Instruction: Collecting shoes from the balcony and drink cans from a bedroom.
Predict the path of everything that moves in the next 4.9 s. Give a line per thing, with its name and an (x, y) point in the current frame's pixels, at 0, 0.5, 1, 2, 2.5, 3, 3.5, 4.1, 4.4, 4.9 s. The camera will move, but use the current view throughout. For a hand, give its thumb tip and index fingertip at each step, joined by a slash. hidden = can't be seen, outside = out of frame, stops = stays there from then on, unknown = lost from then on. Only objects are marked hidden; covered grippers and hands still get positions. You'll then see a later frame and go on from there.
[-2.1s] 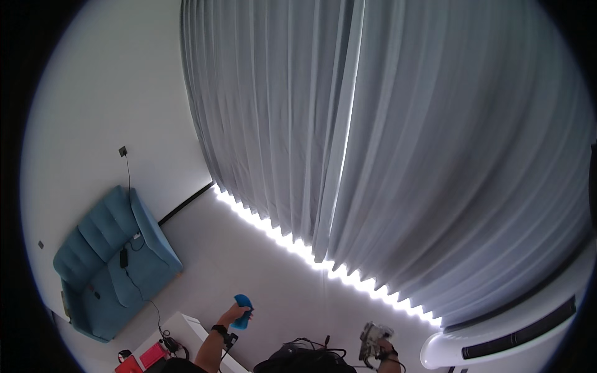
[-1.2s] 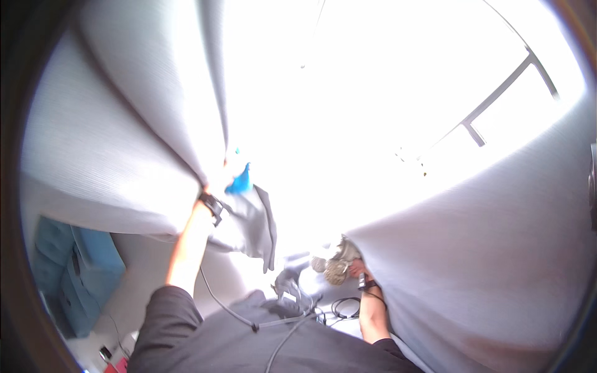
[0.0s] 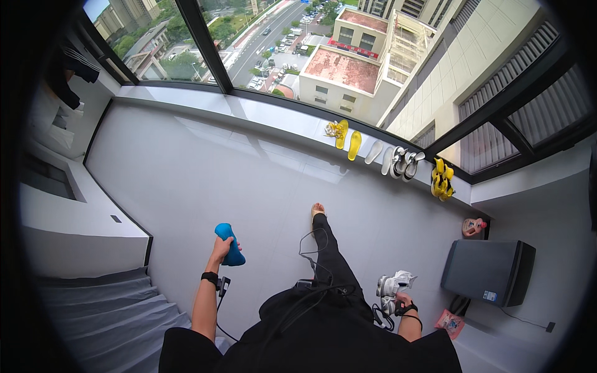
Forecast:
pair of blue insoles: (229, 245) (221, 172) (235, 142) (266, 118) (275, 111) stops
pair of white running sneakers: (394, 290) (341, 164) (300, 125) stops
bundle of white shoelaces: hidden hidden (297, 141) (322, 130) stops
left hand: (232, 238)/(233, 237) (224, 166)/(225, 169) (237, 145)/(235, 147) (269, 114)/(266, 114) (271, 132)/(267, 131) (278, 132)/(277, 136) (273, 148)/(264, 152) (298, 196)/(303, 184) (349, 204)/(352, 198) (375, 168)/(375, 170)
right hand: (394, 295)/(395, 299) (341, 176)/(348, 176) (294, 136)/(300, 135) (325, 124)/(323, 123) (323, 126)/(327, 123) (321, 148)/(321, 150) (308, 176)/(316, 186) (324, 217)/(337, 223) (348, 225)/(344, 239) (417, 199)/(418, 202)

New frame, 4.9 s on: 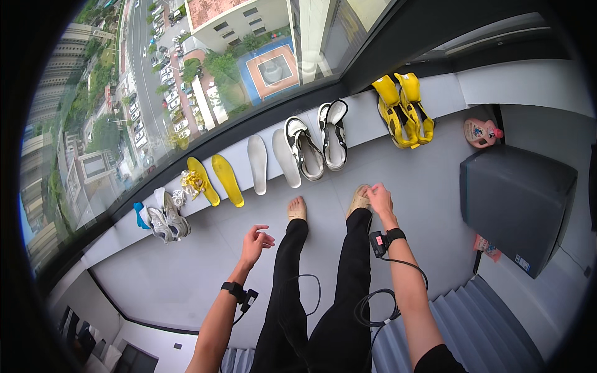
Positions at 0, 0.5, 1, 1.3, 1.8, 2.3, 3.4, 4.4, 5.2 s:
black-and-white sneaker, right foot: (333, 135) (337, 142) (357, 179) (343, 191) (329, 196) (327, 215) (345, 143) stops
left hand: (262, 234)/(266, 229) (311, 235)/(312, 233) (360, 208)/(347, 192) (352, 220)/(330, 204) (335, 211)/(324, 210) (318, 221)/(332, 220) (346, 294)/(325, 287) outside/(218, 368) (331, 346)/(332, 343)
right hand: (367, 190)/(373, 189) (349, 158)/(355, 160) (384, 205)/(378, 192) (368, 198)/(364, 196) (364, 222)/(362, 211) (357, 233)/(355, 230) (357, 168)/(355, 165) (147, 234)/(149, 216) (156, 311)/(157, 307)

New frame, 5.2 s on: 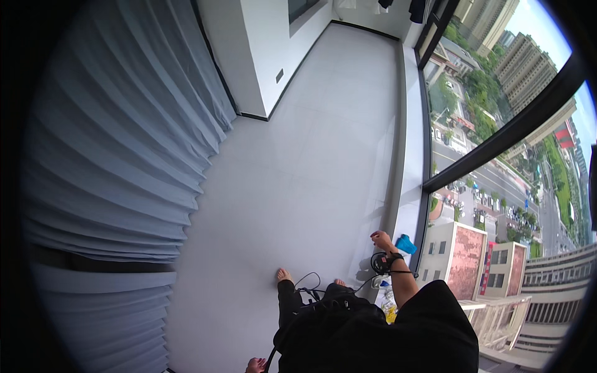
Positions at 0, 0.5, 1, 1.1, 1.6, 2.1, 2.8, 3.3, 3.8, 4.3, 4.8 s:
gray pleated curtain panel: (121, 145) (121, 145) (121, 145) (121, 145) (121, 145) (121, 145) (121, 145) (121, 145) (121, 145) (98, 208) (230, 204)
left hand: (260, 357)/(261, 357) (271, 224)/(270, 226) (361, 196)/(361, 198) (353, 196)/(352, 198) (343, 187)/(344, 190) (330, 170)/(328, 173) (442, 218)/(441, 225) (177, 345)/(173, 347) (172, 326)/(168, 335) (111, 295)/(106, 295) (239, 330)/(242, 328)
right hand: (374, 238)/(374, 238) (403, 270)/(402, 271) (412, 257)/(414, 253) (410, 259)/(412, 256) (397, 243)/(403, 242) (387, 240)/(385, 241) (271, 350)/(271, 359) (180, 317)/(193, 325) (96, 261)/(103, 274) (109, 240)/(113, 242) (142, 327)/(144, 328)

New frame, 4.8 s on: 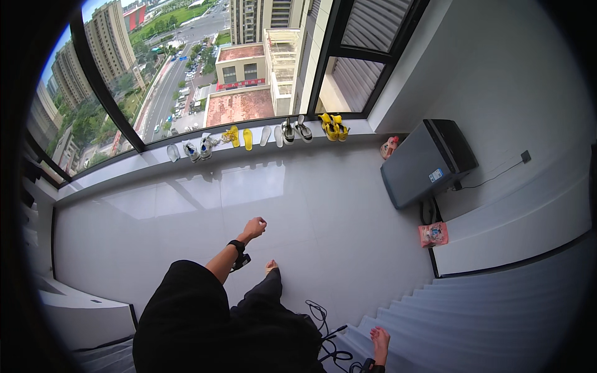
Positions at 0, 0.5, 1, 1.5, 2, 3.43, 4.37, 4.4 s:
black-and-white sneaker, right foot: (303, 130) (303, 130) (303, 130) (303, 130) (303, 130) (305, 133) (271, 137) (264, 139)
black-and-white sneaker, left foot: (288, 131) (288, 131) (288, 131) (281, 119) (265, 108) (290, 132) stops
left hand: (255, 228)/(256, 228) (227, 264)/(231, 267) (240, 217)/(244, 225) (238, 161)/(242, 165) (234, 185)/(236, 187) (248, 154)/(250, 158) (268, 117)/(262, 121) (268, 119)/(262, 123)
right hand: (381, 326)/(379, 324) (328, 204)/(329, 203) (291, 151)/(296, 146) (289, 134)/(290, 137) (277, 126)/(277, 122) (310, 144)/(313, 140) (283, 124)/(284, 122) (281, 125)/(281, 123)

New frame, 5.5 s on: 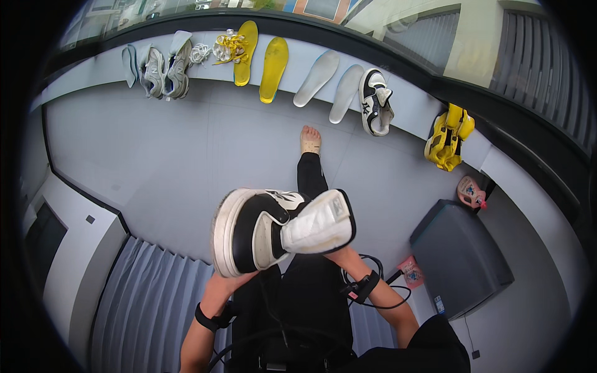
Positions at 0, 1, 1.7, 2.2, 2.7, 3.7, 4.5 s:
black-and-white sneaker, right foot: (275, 228) (409, 164) (414, 120) (414, 120) hidden hidden hidden
gray pleated curtain panel: (149, 303) (149, 303) (149, 303) (149, 303) (149, 303) (179, 370) hidden
left hand: (266, 260)/(255, 224) (270, 250)/(267, 240) (252, 257)/(249, 251) (290, 296)/(294, 290) (284, 315)/(283, 310) (258, 326)/(259, 323) (260, 331)/(260, 327)
right hand: (311, 231)/(309, 221) (402, 189)/(405, 184) (389, 168)/(389, 166) (355, 225)/(358, 230) (228, 256)/(228, 247) (182, 348)/(180, 352) (191, 319)/(190, 317)

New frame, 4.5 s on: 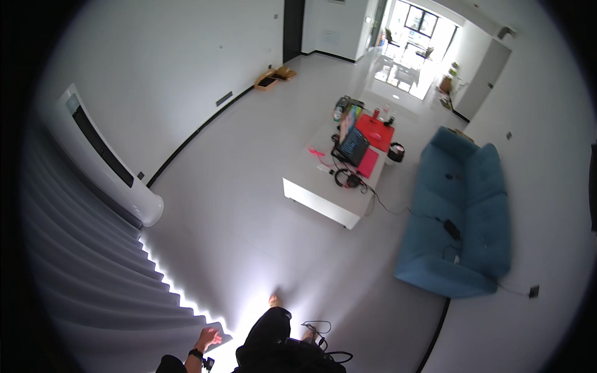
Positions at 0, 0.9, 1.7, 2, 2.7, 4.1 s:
left hand: (217, 331)/(219, 333) (227, 184)/(225, 178) (263, 102)/(263, 105) (294, 68)/(294, 70) (340, 74)/(338, 77) (441, 88)/(440, 89)
right hand: (374, 350)/(379, 346) (304, 197)/(305, 199) (307, 124)/(305, 129) (317, 106)/(314, 110) (366, 99)/(364, 100) (443, 106)/(442, 107)

